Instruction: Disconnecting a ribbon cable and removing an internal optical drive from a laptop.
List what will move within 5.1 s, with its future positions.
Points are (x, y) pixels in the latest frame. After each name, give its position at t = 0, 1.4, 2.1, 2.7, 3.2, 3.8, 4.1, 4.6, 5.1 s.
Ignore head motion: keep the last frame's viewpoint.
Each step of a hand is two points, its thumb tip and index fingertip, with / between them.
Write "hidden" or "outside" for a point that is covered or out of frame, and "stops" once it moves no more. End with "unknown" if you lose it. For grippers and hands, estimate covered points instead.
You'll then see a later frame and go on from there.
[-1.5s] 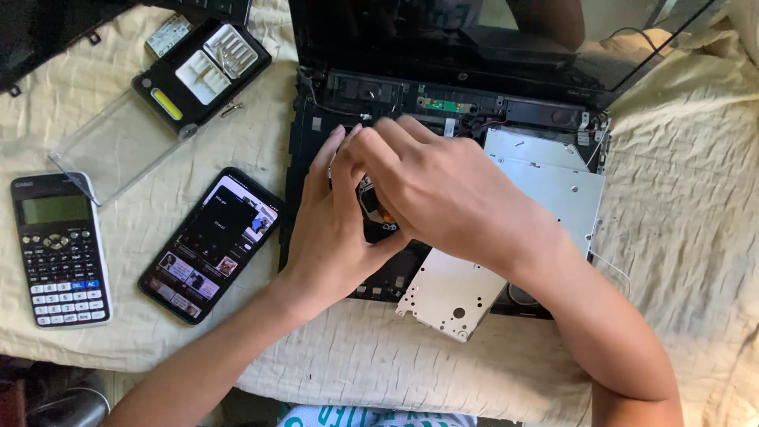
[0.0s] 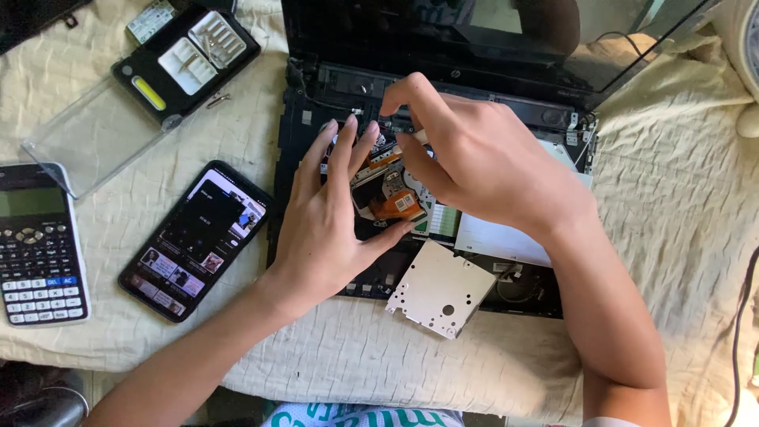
small precision screwdriver: (420, 136) (415, 142) (407, 144) (400, 146) (411, 141) (398, 135) (385, 137) (381, 145) (385, 148)
right hand: (403, 139)/(394, 114) (405, 143)/(393, 120) (393, 143)/(388, 123) (410, 149)/(388, 132) (391, 144)/(403, 143) (370, 140)/(409, 136) (380, 142)/(387, 131) (400, 144)/(372, 135) (385, 150)/(363, 141)

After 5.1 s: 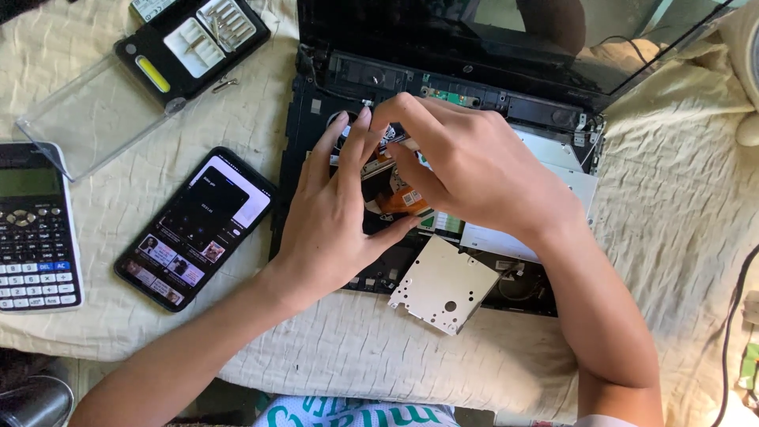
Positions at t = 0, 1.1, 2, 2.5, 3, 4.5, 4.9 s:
left hand: (420, 218)/(362, 117) (422, 215)/(364, 120) (424, 217)/(363, 117) (423, 218)/(363, 116) (425, 217)/(363, 118) (423, 218)/(372, 120) (425, 218)/(378, 160)
right hand: (400, 143)/(380, 132) (394, 146)/(395, 138) (400, 140)/(387, 137) (383, 144)/(402, 137) (382, 149)/(385, 131) (400, 139)/(410, 137) (401, 144)/(422, 141)

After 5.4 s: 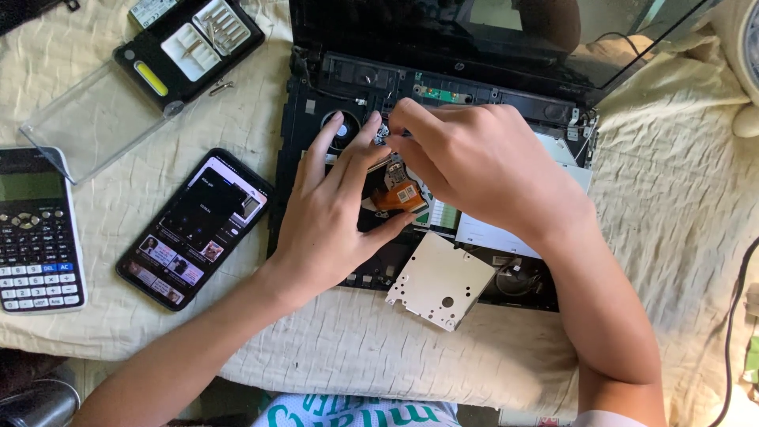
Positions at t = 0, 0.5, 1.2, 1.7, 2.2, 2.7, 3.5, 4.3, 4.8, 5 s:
left hand: (417, 214)/(386, 149) (418, 212)/(380, 170) (417, 212)/(383, 158) (418, 212)/(380, 167) (417, 212)/(381, 169) (416, 210)/(384, 162) (416, 211)/(386, 158) (417, 212)/(379, 141) (418, 214)/(374, 131) (418, 214)/(374, 133)
right hand: (397, 138)/(423, 140) (408, 145)/(424, 143) (402, 150)/(436, 162) (399, 153)/(435, 163) (408, 150)/(443, 161) (406, 150)/(444, 164) (398, 159)/(433, 169) (382, 153)/(414, 139) (398, 143)/(416, 146) (384, 144)/(411, 142)

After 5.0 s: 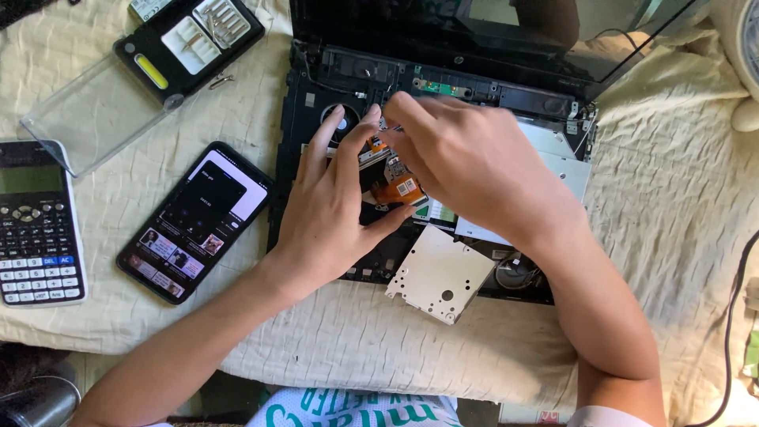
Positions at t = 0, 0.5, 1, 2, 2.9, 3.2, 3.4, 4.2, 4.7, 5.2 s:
small precision screwdriver: hidden hidden hidden (417, 114) hidden hidden hidden hidden hidden (387, 124)
left hand: (418, 207)/(373, 126) (417, 208)/(367, 123) (419, 208)/(369, 125) (418, 205)/(366, 117) (414, 205)/(359, 121) stops
right hand: (384, 136)/(410, 134) (395, 139)/(372, 123) (371, 134)/(408, 132) (400, 114)/(389, 90) (370, 134)/(348, 104) (370, 136)/(354, 118) (360, 134)/(360, 121) (374, 134)/(358, 119) (364, 131)/(359, 125) (378, 124)/(373, 117)

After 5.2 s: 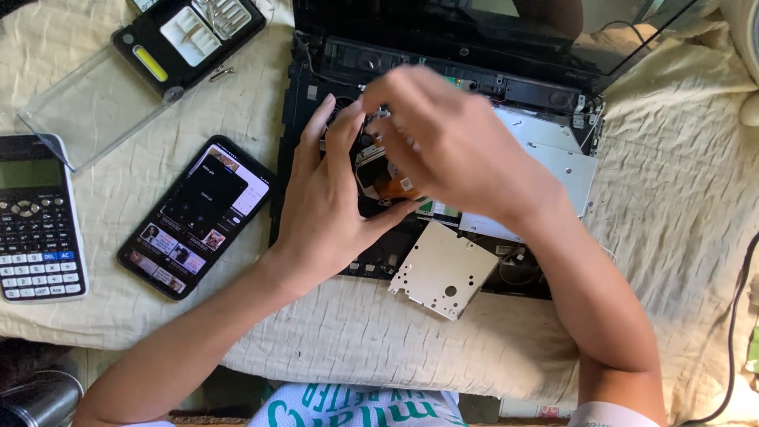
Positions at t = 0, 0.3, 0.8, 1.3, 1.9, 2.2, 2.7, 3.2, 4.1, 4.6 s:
small precision screwdriver: (389, 119) (423, 97) (415, 100) (411, 101) (401, 106) (400, 108) (400, 108) hidden hidden hidden
left hand: (421, 201)/(357, 110) (422, 205)/(357, 107) (421, 203)/(374, 120) (421, 202)/(376, 123) (422, 202)/(372, 125) (421, 202)/(372, 124) (421, 201)/(376, 122) (421, 203)/(353, 104) stops
right hand: (380, 119)/(374, 111) (408, 94)/(400, 79) (402, 94)/(398, 89) (399, 97)/(395, 92) (390, 104)/(388, 97) (389, 107)/(389, 103) (393, 105)/(388, 101) (386, 103)/(378, 90) (383, 104)/(376, 80) (375, 107)/(375, 79)

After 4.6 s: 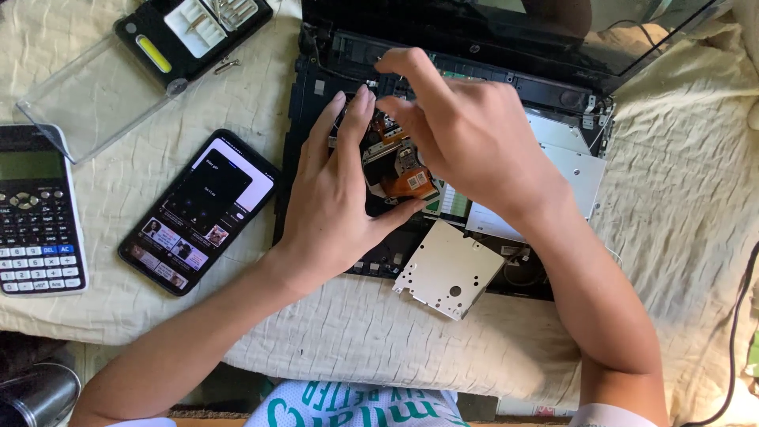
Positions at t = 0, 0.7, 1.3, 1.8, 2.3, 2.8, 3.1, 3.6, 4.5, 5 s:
small precision screwdriver: hidden (408, 107) (422, 92) (419, 92) (417, 92) (411, 111) (415, 114) (423, 119) (384, 137) hidden
right hand: (387, 102)/(388, 73) (400, 99)/(383, 72) (403, 80)/(394, 59) (390, 84)/(411, 84) (390, 91)/(410, 89) (405, 95)/(383, 75) (399, 94)/(381, 84) (417, 99)/(383, 79) (372, 120)/(337, 102) (355, 130)/(337, 101)

